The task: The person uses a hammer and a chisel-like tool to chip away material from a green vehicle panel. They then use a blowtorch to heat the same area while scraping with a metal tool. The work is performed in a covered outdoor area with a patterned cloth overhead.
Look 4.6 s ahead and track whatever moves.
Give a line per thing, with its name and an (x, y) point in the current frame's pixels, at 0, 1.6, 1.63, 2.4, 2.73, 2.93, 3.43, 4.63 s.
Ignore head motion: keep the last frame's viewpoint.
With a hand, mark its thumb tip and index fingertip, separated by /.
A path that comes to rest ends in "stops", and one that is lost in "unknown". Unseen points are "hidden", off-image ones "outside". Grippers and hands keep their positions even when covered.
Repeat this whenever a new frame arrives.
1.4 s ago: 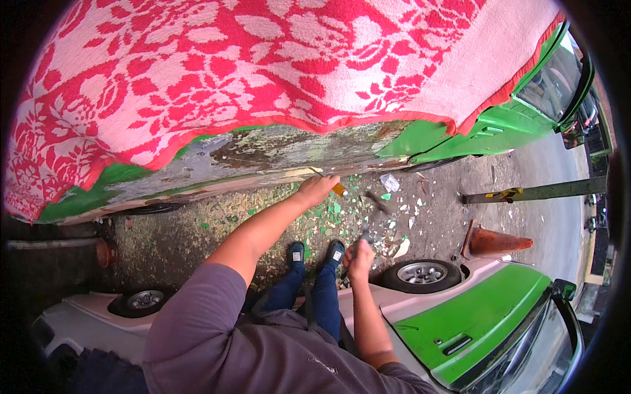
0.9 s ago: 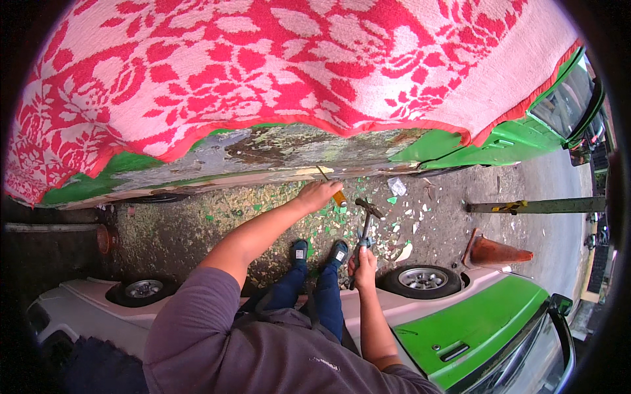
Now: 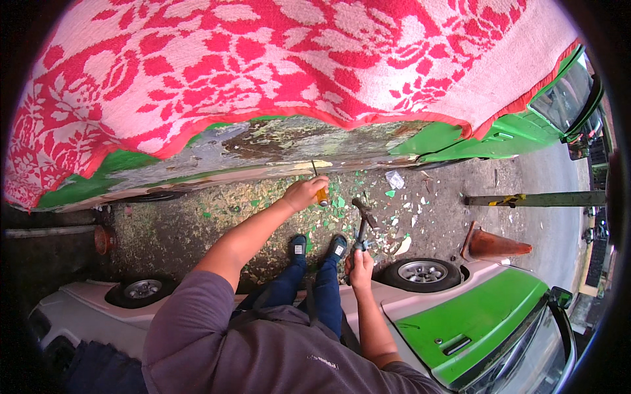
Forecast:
orange-handled chisel: (319, 188) (315, 184) (314, 184) (319, 185) (314, 183) (306, 187) (307, 190) (281, 195)
claw hammer with blue-grey grip: (361, 232) (337, 230) (344, 233) (333, 235) (334, 223) (350, 235) (346, 237) (316, 243)
left hand: (322, 194)/(325, 187) (319, 191)/(319, 184) (318, 190)/(317, 184) (322, 190)/(323, 183) (318, 187)/(320, 180) (308, 195)/(310, 188) (307, 198)/(312, 192) (282, 203)/(283, 195)
right hand: (357, 248)/(352, 261) (338, 250)/(339, 257) (339, 250)/(339, 259) (334, 249)/(338, 254) (334, 240)/(337, 248) (347, 249)/(345, 259) (343, 255)/(343, 265) (317, 262)/(326, 269)

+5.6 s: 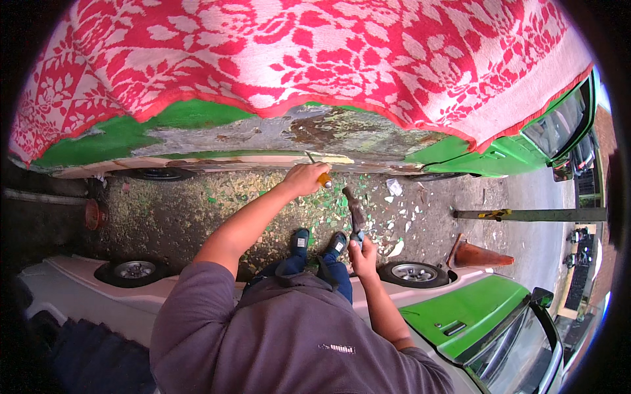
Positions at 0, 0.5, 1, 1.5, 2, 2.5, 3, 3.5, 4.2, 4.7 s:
orange-handled chisel: (320, 174) (318, 178) (317, 178) (315, 177) (317, 179) (320, 182) (304, 179) (289, 171) (288, 173) (294, 169)
claw hammer with blue-grey grip: (357, 228) (357, 215) (349, 222) (346, 219) (354, 217) (354, 221) (354, 224) (350, 222) (293, 202) (296, 202)
left hand: (318, 180)/(324, 172) (317, 185)/(323, 178) (316, 183)/(321, 176) (313, 181)/(319, 174) (315, 186)/(321, 178) (318, 187)/(322, 180) (308, 185)/(309, 178) (297, 177)/(294, 176) (299, 173)/(296, 172) (304, 173)/(302, 172)
right hand: (350, 240)/(349, 246) (354, 232)/(354, 243) (344, 238)/(344, 241) (346, 232)/(346, 240) (353, 236)/(353, 244) (353, 237)/(352, 247) (356, 241)/(358, 251) (355, 239)/(361, 250) (304, 219)/(319, 224) (309, 217)/(323, 223)

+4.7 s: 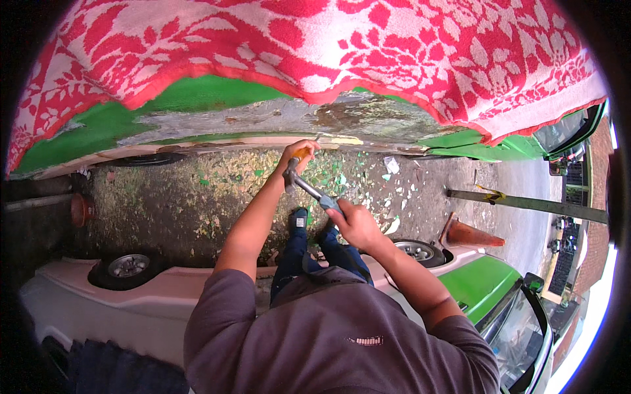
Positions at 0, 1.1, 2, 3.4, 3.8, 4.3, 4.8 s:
orange-handled chisel: (302, 152) (295, 155) (306, 159) (307, 165) (308, 167) (330, 162) (396, 148)
claw hammer with blue-grey grip: (314, 192) (315, 189) (313, 199) (361, 212) (374, 207) (398, 202) (441, 192)
left hand: (313, 155)/(311, 155) (307, 158)/(304, 155) (316, 159)/(313, 158) (315, 167)/(313, 165) (314, 169)/(314, 167) (340, 164)/(338, 162) (404, 152)/(405, 150)
right hand: (331, 209)/(343, 213) (331, 208)/(344, 214) (330, 220)/(343, 223) (370, 233)/(373, 241) (380, 228)/(382, 236) (401, 221)/(400, 230) (445, 211)/(442, 217)

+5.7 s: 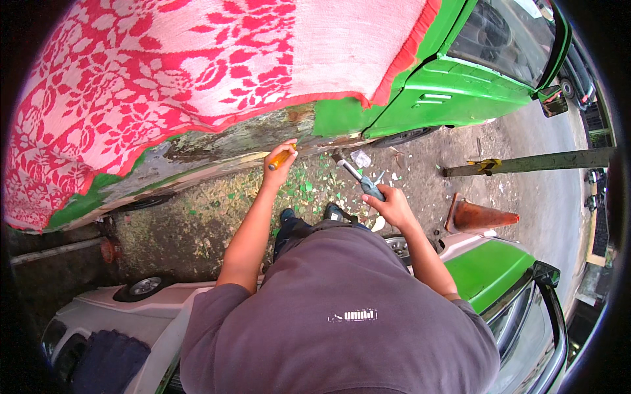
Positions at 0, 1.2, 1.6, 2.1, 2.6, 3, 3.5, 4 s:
orange-handled chisel: (282, 157) (292, 141) (292, 137) (295, 151) (289, 158) (293, 153) (296, 145) (297, 141)
claw hammer with blue-grey grip: (359, 177) (300, 174) (300, 171) (313, 165) (341, 168) (362, 166) (353, 168) (323, 160)
left hand: (295, 154)/(292, 152) (306, 140)/(303, 140) (306, 138)/(302, 137) (308, 144)/(307, 143) (301, 155)/(297, 154) (307, 150)/(303, 150) (308, 144)/(305, 142) (308, 141)/(307, 137)
right hand: (364, 196)/(376, 199) (316, 196)/(331, 195) (317, 192)/(334, 192) (324, 183)/(340, 187) (353, 190)/(365, 197) (372, 189)/(380, 199) (363, 192)/(372, 198) (336, 182)/(349, 186)

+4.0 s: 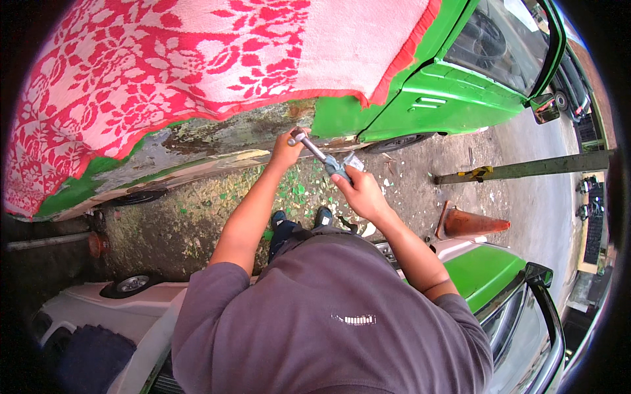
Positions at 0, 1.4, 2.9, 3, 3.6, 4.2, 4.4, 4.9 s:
claw hammer with blue-grey grip: (321, 156) (307, 153) (343, 161) (342, 162) (303, 158) (305, 148) (305, 151) (321, 160)
right hand: (333, 177)/(346, 183) (321, 174)/(334, 176) (351, 183)/(362, 190) (350, 183)/(361, 190) (319, 173)/(333, 175) (315, 166)/(330, 171) (318, 169)/(332, 174) (331, 178)/(344, 184)

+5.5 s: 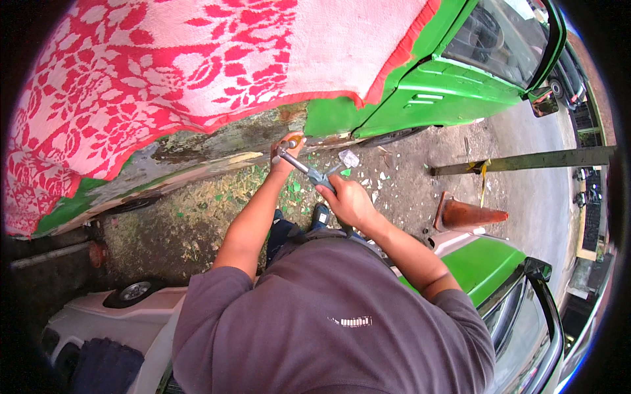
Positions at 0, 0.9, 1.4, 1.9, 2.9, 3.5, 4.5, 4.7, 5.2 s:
orange-handled chisel: (294, 141) (266, 164) (229, 188) (202, 189) (192, 190) (205, 187) (215, 192) (217, 193) (219, 185)
claw hammer with blue-grey grip: (306, 169) (319, 176) (291, 172) (258, 179) (250, 194) (264, 194) (240, 207) (230, 215) (226, 223)
left hand: (303, 139)/(300, 134) (277, 161)/(275, 156) (238, 181)/(235, 177) (210, 186)/(207, 180) (201, 189)/(197, 183) (212, 188)/(210, 181) (225, 194)/(218, 192) (226, 193)/(218, 191) (227, 184)/(219, 184)
right hand: (317, 190)/(331, 190) (330, 195)/(343, 199) (304, 191)/(316, 192) (266, 202)/(282, 207) (253, 216)/(266, 226) (267, 216)/(278, 225) (246, 228)/(261, 232) (237, 235)/(253, 236) (232, 232)/(245, 229)

